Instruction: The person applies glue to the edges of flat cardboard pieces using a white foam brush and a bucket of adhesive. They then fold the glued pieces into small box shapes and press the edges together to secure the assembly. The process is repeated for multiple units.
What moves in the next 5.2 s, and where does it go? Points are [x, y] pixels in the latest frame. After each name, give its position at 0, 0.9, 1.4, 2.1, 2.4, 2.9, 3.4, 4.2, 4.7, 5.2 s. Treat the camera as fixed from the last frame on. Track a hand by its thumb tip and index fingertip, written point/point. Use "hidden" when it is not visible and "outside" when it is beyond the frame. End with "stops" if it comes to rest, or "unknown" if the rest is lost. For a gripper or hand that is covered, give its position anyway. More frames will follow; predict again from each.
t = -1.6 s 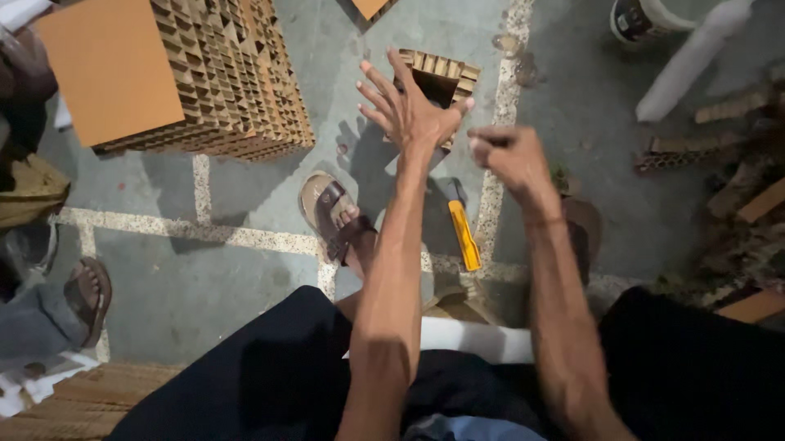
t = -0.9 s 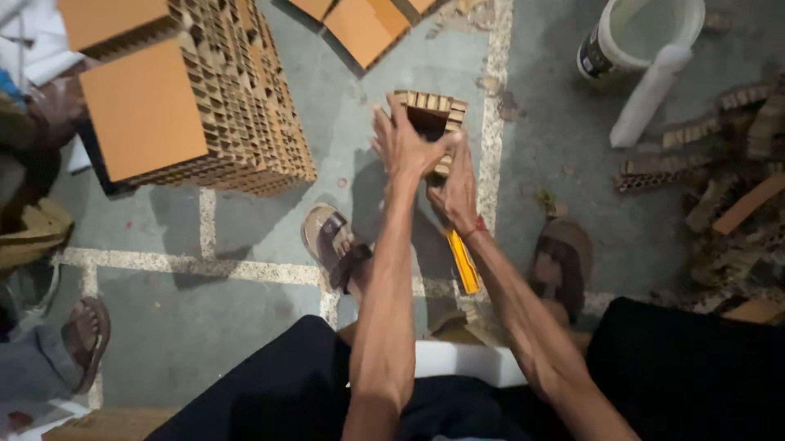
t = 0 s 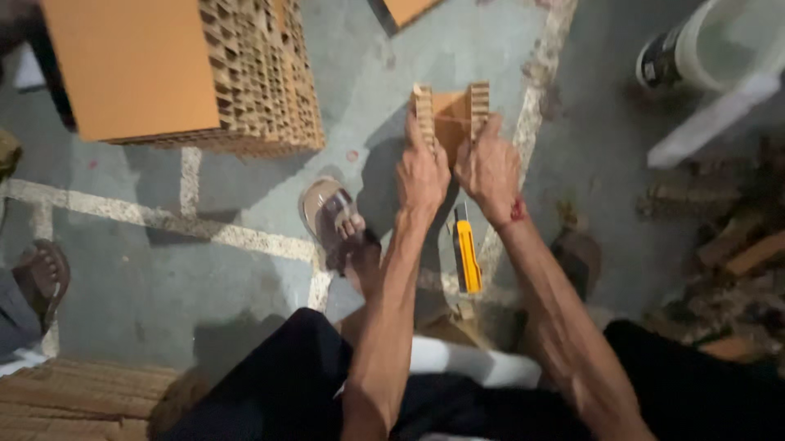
folding honeycomb cardboard piece: [450, 119] [506, 171] hidden hidden hidden hidden hidden hidden hidden hidden
folding honeycomb cardboard piece: [408, 10] [408, 10] [408, 10] outside [443, 135] [451, 167] [464, 106] [469, 153] [468, 168] [498, 148]
left hand: [437, 148]/[406, 115] [402, 137]/[393, 136] [412, 86]/[392, 81] [415, 36]/[400, 48] [403, 147]/[386, 132] [399, 159]/[379, 146] [443, 141]/[423, 133] [461, 148]/[425, 129] [456, 149]/[433, 133] [495, 182]/[446, 139]
right hand: [465, 143]/[490, 126] [531, 157]/[549, 162] outside outside [522, 138]/[539, 99] [506, 158]/[533, 130] [467, 136]/[504, 117] [469, 149]/[510, 129] [495, 144]/[520, 127] [512, 179]/[521, 157]

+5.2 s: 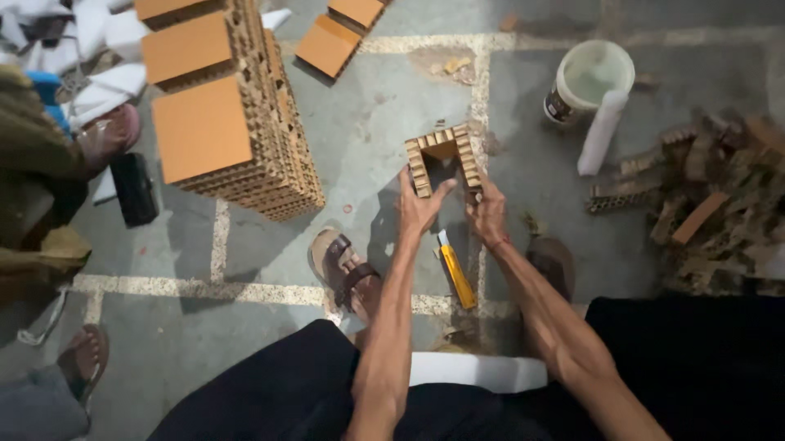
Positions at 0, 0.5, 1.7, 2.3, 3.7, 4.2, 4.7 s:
folding honeycomb cardboard piece: [443, 156] [439, 165] [429, 154] [430, 157] [432, 172] [426, 169] [432, 160]
red rubber band: hidden hidden [448, 156] [412, 177] [448, 193] [445, 194] [452, 192]
left hand: [451, 185]/[409, 167] [467, 182]/[400, 181] [453, 173]/[389, 156] [357, 177]/[371, 154] [435, 220]/[422, 223] [440, 226]/[433, 216] [440, 159]/[374, 147]
right hand: [471, 191]/[472, 173] [503, 206]/[503, 200] [452, 150]/[451, 152] [469, 156]/[462, 139] [453, 159]/[457, 144] stops

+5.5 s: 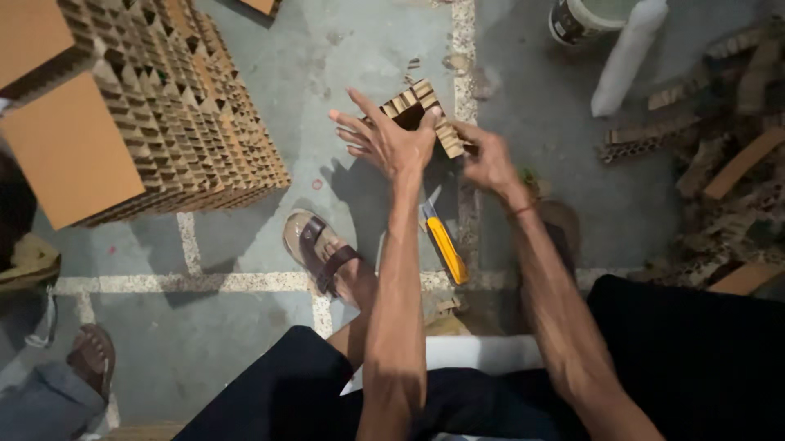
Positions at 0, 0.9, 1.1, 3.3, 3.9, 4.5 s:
folding honeycomb cardboard piece: [415, 116] [357, 120] [356, 124] hidden hidden hidden
folding honeycomb cardboard piece: [260, 5] hidden hidden hidden [378, 78] [382, 167]
left hand: [430, 110]/[341, 90] [379, 118]/[302, 105] [380, 116]/[298, 106] unknown
right hand: [456, 154]/[449, 120] [383, 141]/[381, 92] [377, 140]/[376, 90] [428, 111]/[431, 92] [522, 95]/[472, 86] [440, 143]/[448, 111]

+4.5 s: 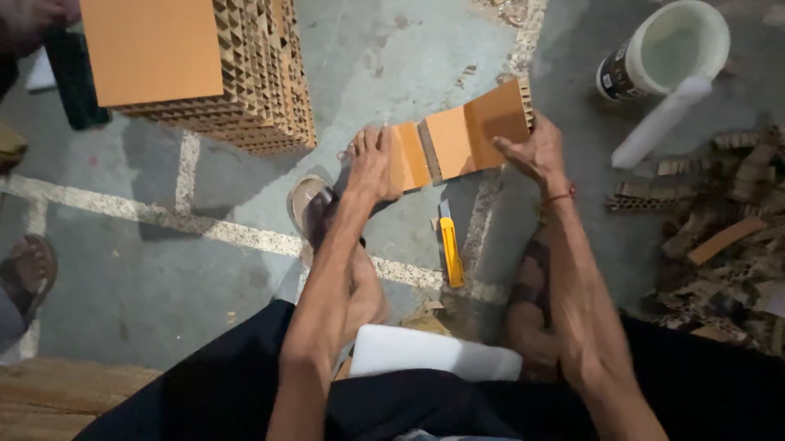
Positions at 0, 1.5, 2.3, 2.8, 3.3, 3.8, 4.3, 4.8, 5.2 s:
folding honeycomb cardboard piece: [451, 141] [453, 113] [452, 126] [454, 127] [429, 107] [433, 119] [439, 115] [440, 99] [432, 106]
left hand: [395, 191]/[384, 125] [433, 126]/[410, 101] [434, 129]/[410, 107] [440, 120]/[413, 107] [453, 127]/[385, 108] [458, 142]/[382, 114] [464, 138]/[386, 110] [470, 127]/[391, 100] [458, 120]/[394, 90]
right hand: [498, 140]/[511, 113] [472, 135]/[493, 107] [471, 139]/[489, 121] [470, 140]/[490, 116] [451, 160]/[466, 114] [546, 190]/[559, 193] [544, 215]/[553, 208] [560, 159]/[565, 163] [485, 133]/[486, 129]

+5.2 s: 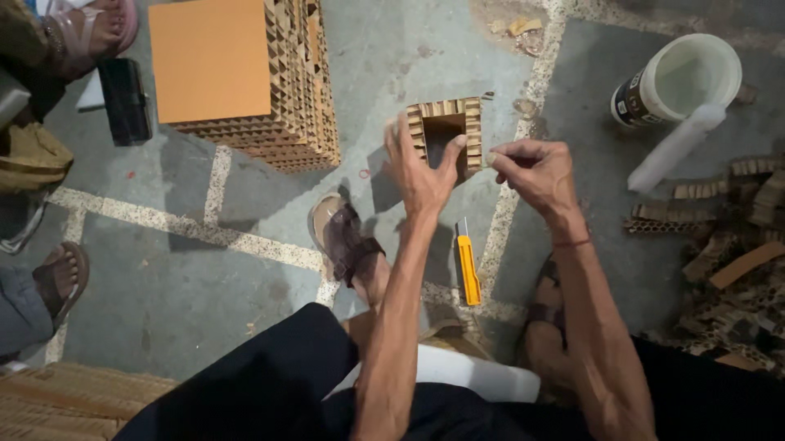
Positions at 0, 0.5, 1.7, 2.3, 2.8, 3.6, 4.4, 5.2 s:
folding honeycomb cardboard piece: [444, 132] [442, 119] [441, 135] [440, 136] [448, 127] [451, 126] [440, 137] [459, 139]
green rubber band: [488, 165] [457, 145] [438, 161] [445, 171] hidden hidden [447, 174] [456, 187]
left hand: [468, 146]/[409, 117] [423, 147]/[434, 144] [427, 182]/[405, 173] [409, 194]/[382, 183] [472, 124]/[403, 85] [474, 126]/[406, 85] [435, 174]/[421, 165] [439, 176]/[431, 158]
right hand: [494, 158]/[495, 155] [516, 139]/[510, 126] [467, 146]/[480, 117] [465, 144]/[477, 127] [495, 152]/[493, 141] [480, 142]/[480, 136] [460, 173]/[465, 161] [469, 181]/[475, 169]

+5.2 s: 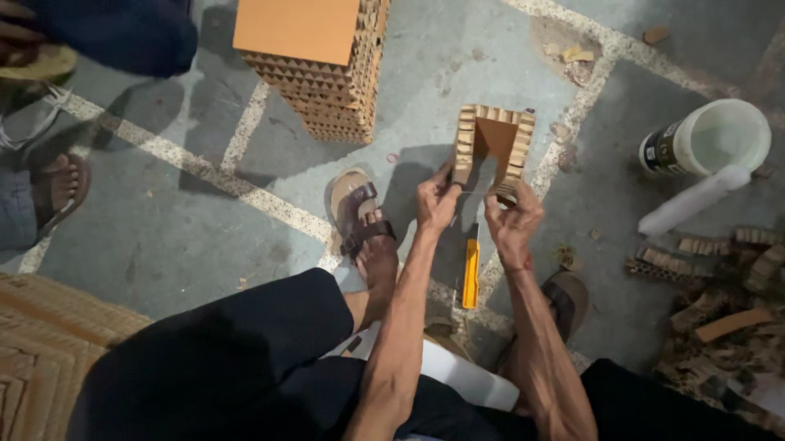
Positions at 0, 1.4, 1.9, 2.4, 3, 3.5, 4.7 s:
folding honeycomb cardboard piece: [493, 147] [513, 169] hidden hidden hidden hidden hidden
folding honeycomb cardboard piece: [297, 27] [297, 27] outside [565, 119] [546, 158] [492, 166] [501, 162]
white foam brush: [693, 201] [693, 201] [693, 201] [693, 201] [693, 201] [693, 201] outside
left hand: [461, 179]/[458, 160] [440, 86]/[394, 38] [388, 32]/outside [504, 206]/[570, 23] [496, 221]/[563, 65] [393, 146]/[423, 152] [436, 145]/[433, 147]
right hand: [492, 189]/[501, 179] [522, 188]/[550, 168] outside [686, 132]/[600, 96] [556, 196]/[533, 183] [574, 176]/[579, 177] outside

